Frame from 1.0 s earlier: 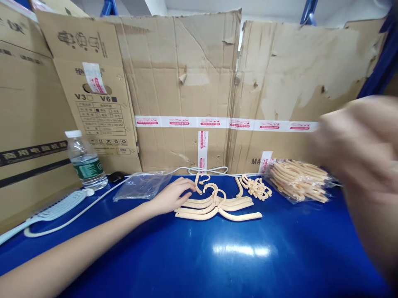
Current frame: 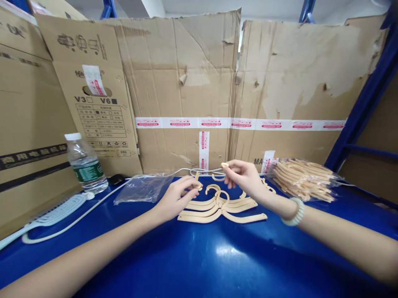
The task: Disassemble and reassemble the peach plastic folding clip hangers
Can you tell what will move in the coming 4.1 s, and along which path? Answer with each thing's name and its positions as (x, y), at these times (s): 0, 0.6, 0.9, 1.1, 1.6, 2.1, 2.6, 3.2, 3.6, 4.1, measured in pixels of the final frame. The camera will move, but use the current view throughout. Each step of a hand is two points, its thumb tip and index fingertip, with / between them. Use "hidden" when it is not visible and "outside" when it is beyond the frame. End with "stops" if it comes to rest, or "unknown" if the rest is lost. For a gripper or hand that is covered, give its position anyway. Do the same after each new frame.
peach plastic hanger arm: (197, 179) (200, 199) (194, 206) (189, 210) (188, 225) (192, 219) (195, 209) (191, 205) stops
peach plastic hanger hook: (218, 175) (224, 197) (228, 203) (225, 203) (222, 198) (222, 202) (221, 201) (208, 194) (201, 197) (201, 206)
peach plastic hanger arm: (243, 194) (243, 194) (243, 194) (243, 194) (243, 194) (243, 194) (243, 194) (241, 185) (227, 183) (223, 192)
left hand: (198, 188)/(203, 189) (212, 213)/(203, 193) (214, 219)/(205, 219) (213, 219)/(202, 225) (215, 225)/(211, 238) (219, 228)/(217, 236) (221, 229)/(214, 215) (218, 222)/(212, 216) (218, 218)/(206, 211) (218, 220)/(208, 214)
right hand: (222, 167)/(220, 171) (222, 212)/(226, 206) (221, 216)/(223, 215) (221, 217)/(222, 219) (220, 216)/(221, 220) (218, 218)/(224, 221) (216, 218)/(216, 220) (245, 192)/(240, 194) (234, 181)/(231, 180) (222, 208)/(227, 206)

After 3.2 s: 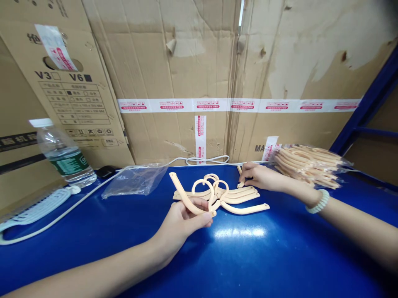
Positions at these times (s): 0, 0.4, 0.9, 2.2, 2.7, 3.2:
peach plastic hanger arm: (185, 199) (183, 198) (183, 199) (186, 199) (179, 193) (193, 196)
peach plastic hanger hook: (204, 186) (197, 190) (196, 200) (201, 199) (189, 186) (223, 177)
peach plastic hanger arm: (241, 175) (226, 173) (221, 184) (230, 191) (240, 195) (243, 209)
left hand: (216, 218)/(209, 210) (216, 213)/(203, 205) (215, 216)/(204, 208) (217, 223)/(212, 206) (207, 209)/(198, 202) (192, 191)/(186, 189)
right hand: (245, 182)/(240, 184) (234, 171)/(231, 169) (220, 202)/(226, 200) (219, 214)/(221, 212) (226, 206)/(230, 202) (257, 206)/(255, 207)

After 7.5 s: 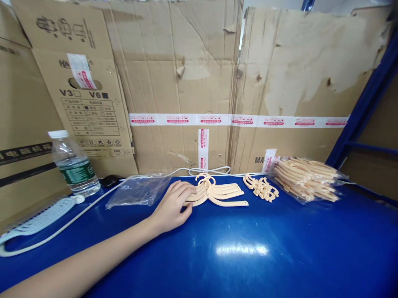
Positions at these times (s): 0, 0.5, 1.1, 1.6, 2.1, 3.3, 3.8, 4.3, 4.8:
peach plastic hanger hook: (206, 181) (206, 181) (207, 179) (211, 176) (213, 177) (212, 177) (218, 175) (218, 181) (213, 179)
peach plastic hanger arm: (228, 204) (228, 204) (217, 201) (222, 195) (234, 199) (234, 199) (237, 208) (234, 205) (234, 204)
peach folding hanger: (209, 192) (209, 192) (209, 191) (214, 187) (222, 188) stops
peach plastic hanger clip: hidden hidden hidden hidden hidden (260, 185) (262, 175) (264, 189) (263, 193)
left hand: (189, 201)/(198, 194) (189, 201)/(197, 195) (195, 203)/(193, 186) (201, 199)/(201, 185) (190, 203)/(196, 194) (192, 201)/(199, 201) stops

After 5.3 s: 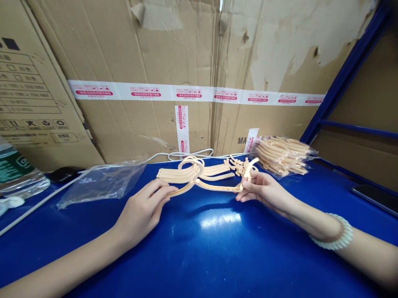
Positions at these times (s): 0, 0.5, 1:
peach plastic hanger hook: (193, 163) (193, 152) (190, 165)
peach plastic hanger clip: (248, 173) (254, 168) (252, 172)
left hand: (167, 195)/(178, 191) (169, 196)/(181, 189) (153, 203)/(163, 206)
right hand: (238, 183)/(245, 184) (240, 178)/(246, 180) (247, 173)/(244, 173)

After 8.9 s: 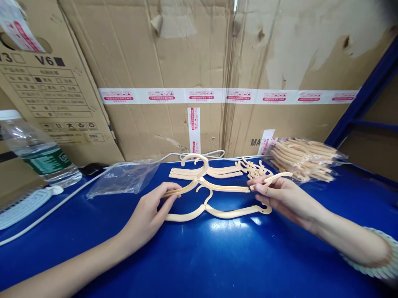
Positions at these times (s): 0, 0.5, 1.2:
peach folding hanger: (200, 180) (201, 185) (206, 186)
right hand: (254, 187)/(255, 187) (253, 185)/(253, 187) (252, 193)/(257, 195)

